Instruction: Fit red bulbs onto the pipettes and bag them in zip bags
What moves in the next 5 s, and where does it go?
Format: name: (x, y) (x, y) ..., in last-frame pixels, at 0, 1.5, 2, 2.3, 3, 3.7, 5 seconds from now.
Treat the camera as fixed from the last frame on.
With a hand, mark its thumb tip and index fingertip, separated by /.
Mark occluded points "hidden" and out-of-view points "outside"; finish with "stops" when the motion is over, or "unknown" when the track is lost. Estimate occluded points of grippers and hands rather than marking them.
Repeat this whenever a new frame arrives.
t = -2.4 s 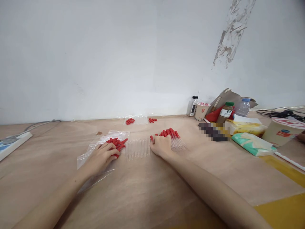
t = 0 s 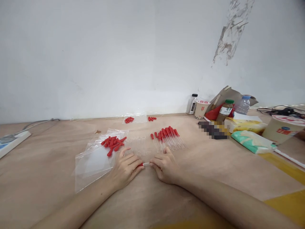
red rubber bulb: (141, 165) (154, 134) (155, 134) (155, 134) (155, 134) (155, 134) hidden
red rubber bulb: hidden (110, 152) (124, 150) (131, 156) (138, 158) (140, 163) (156, 131)
clear glass pipette: hidden hidden hidden (146, 146) (148, 157) (148, 162) (159, 139)
left hand: (142, 165)/(143, 166) (116, 151)/(114, 150) (123, 151)/(126, 144) (131, 157)/(133, 156) (141, 161)/(141, 157) (143, 164)/(144, 164) (120, 149)/(119, 146)
right hand: (152, 163)/(153, 167) (153, 139)/(156, 141) (146, 143)/(149, 143) (147, 141)/(149, 144) (156, 159)/(150, 159) (155, 161)/(151, 163) (159, 137)/(160, 142)

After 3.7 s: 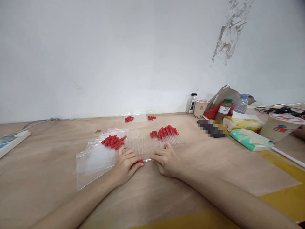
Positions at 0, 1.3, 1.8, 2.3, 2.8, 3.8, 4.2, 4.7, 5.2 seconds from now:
red rubber bulb: (141, 162) (156, 130) hidden hidden hidden hidden hidden hidden hidden
clear glass pipette: (148, 160) (158, 137) hidden hidden hidden hidden hidden hidden hidden
red rubber bulb: hidden (116, 147) (115, 145) (133, 160) (141, 157) (141, 161) (142, 163) (139, 164) (142, 162)
clear glass pipette: hidden hidden hidden hidden (153, 152) (149, 160) (149, 160) (148, 162) (147, 162)
left hand: (143, 162)/(144, 162) (121, 148)/(119, 144) (118, 146)/(119, 143) (135, 161)/(137, 161) (141, 159)/(144, 156) (143, 162)/(144, 163) (143, 163)/(145, 165) (143, 164)/(144, 165) (143, 162)/(145, 161)
right hand: (155, 159)/(151, 161) (159, 135)/(160, 141) (152, 139)/(154, 142) (146, 143)/(147, 144) (160, 154)/(156, 151) (157, 159)/(152, 161) (157, 157)/(152, 160) (152, 161)/(152, 165) (150, 163)/(154, 165)

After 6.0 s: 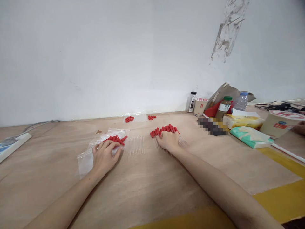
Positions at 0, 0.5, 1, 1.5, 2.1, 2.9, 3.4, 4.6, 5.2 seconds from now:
red rubber bulb: hidden hidden hidden (131, 147) (141, 157) (142, 159) (142, 162) (154, 131) hidden
clear glass pipette: hidden hidden hidden (154, 146) (150, 157) (150, 157) (149, 160) hidden hidden
left hand: (121, 148)/(120, 147) (120, 144)/(124, 140) (122, 144)/(123, 144) (131, 149)/(131, 148) (142, 159)/(145, 156) (144, 159)/(144, 160) (144, 162)/(145, 163) (121, 147)/(122, 145) (116, 147)/(115, 145)
right hand: (159, 135)/(162, 138) (145, 143)/(147, 144) (142, 142)/(144, 142) (159, 147)/(156, 145) (157, 158)/(153, 159) (155, 156)/(153, 159) (153, 160)/(154, 163) (154, 135)/(157, 139) (143, 142)/(145, 142)

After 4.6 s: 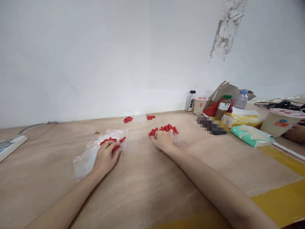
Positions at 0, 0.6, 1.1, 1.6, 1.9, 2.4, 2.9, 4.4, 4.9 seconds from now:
red rubber bulb: hidden (112, 149) (112, 148) (139, 157) (142, 157) (144, 164) (141, 166) (144, 134) (144, 134)
clear glass pipette: hidden hidden (153, 141) (153, 154) (150, 157) (150, 162) (148, 165) hidden hidden
left hand: (120, 148)/(120, 146) (114, 149)/(114, 146) (115, 148)/(116, 146) (141, 160)/(136, 162) (141, 160)/(144, 156) (144, 165)/(147, 165) (145, 168)/(146, 168) (116, 148)/(116, 146) (119, 150)/(120, 148)
right hand: (153, 136)/(156, 139) (142, 143)/(144, 143) (156, 143)/(157, 143) (159, 158)/(155, 155) (157, 160)/(153, 159) (156, 159)/(151, 161) (153, 164)/(152, 167) (138, 145)/(141, 138) (143, 141)/(144, 138)

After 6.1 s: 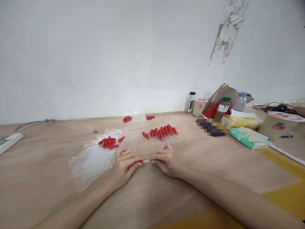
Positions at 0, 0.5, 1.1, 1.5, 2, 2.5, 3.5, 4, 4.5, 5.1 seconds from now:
red rubber bulb: (141, 162) (140, 164) (140, 166) (152, 145) (152, 132) hidden hidden hidden hidden hidden
clear glass pipette: (148, 161) (147, 163) (147, 166) (159, 152) hidden hidden hidden hidden hidden hidden
red rubber bulb: hidden hidden hidden hidden hidden hidden (131, 148) (138, 158) (142, 163) (139, 166)
clear glass pipette: hidden hidden hidden hidden hidden hidden (148, 138) (149, 157) (148, 161) (148, 163)
left hand: (141, 162)/(144, 162) (141, 164)/(143, 167) (143, 167)/(145, 167) (132, 154)/(134, 151) (114, 143)/(113, 143) (118, 140)/(117, 141) (131, 148)/(135, 143) (141, 160)/(141, 160) (142, 162)/(144, 164) (143, 166)/(144, 167)
right hand: (153, 161)/(150, 162) (153, 162)/(153, 165) (149, 165)/(150, 168) (162, 154)/(161, 157) (151, 137)/(153, 141) (146, 138)/(151, 141) (151, 141)/(150, 140) (156, 158)/(153, 159) (156, 159)/(152, 160) (153, 162)/(153, 167)

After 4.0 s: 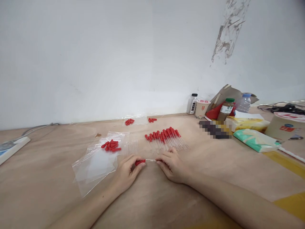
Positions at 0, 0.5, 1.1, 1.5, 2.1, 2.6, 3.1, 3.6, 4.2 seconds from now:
red rubber bulb: (140, 162) (145, 167) (142, 170) (143, 163) (164, 134) hidden hidden hidden hidden
clear glass pipette: (152, 160) (151, 165) (150, 167) (152, 166) hidden hidden hidden hidden hidden
pile of red bulbs: (112, 146) (112, 146) (112, 146) (112, 146) (112, 146) (120, 146) (131, 143) (131, 142) (127, 145)
stack of clear zip bags: (94, 165) (94, 165) (94, 165) (94, 165) (99, 163) (101, 158) (111, 158) stops
left hand: (144, 163)/(144, 164) (145, 166)/(147, 168) (146, 170)/(146, 171) (140, 163)/(141, 154) (111, 143)/(112, 141) (124, 146)/(124, 143) (135, 144)/(135, 141) (136, 142)/(133, 143) (138, 156)/(138, 154)
right hand: (159, 162)/(155, 163) (158, 163)/(154, 164) (155, 166)/(156, 171) (158, 164)/(158, 169) (163, 138)/(165, 143) (147, 147)/(149, 149) (147, 145)/(148, 144) (154, 142)/(154, 140) (163, 151)/(158, 149)

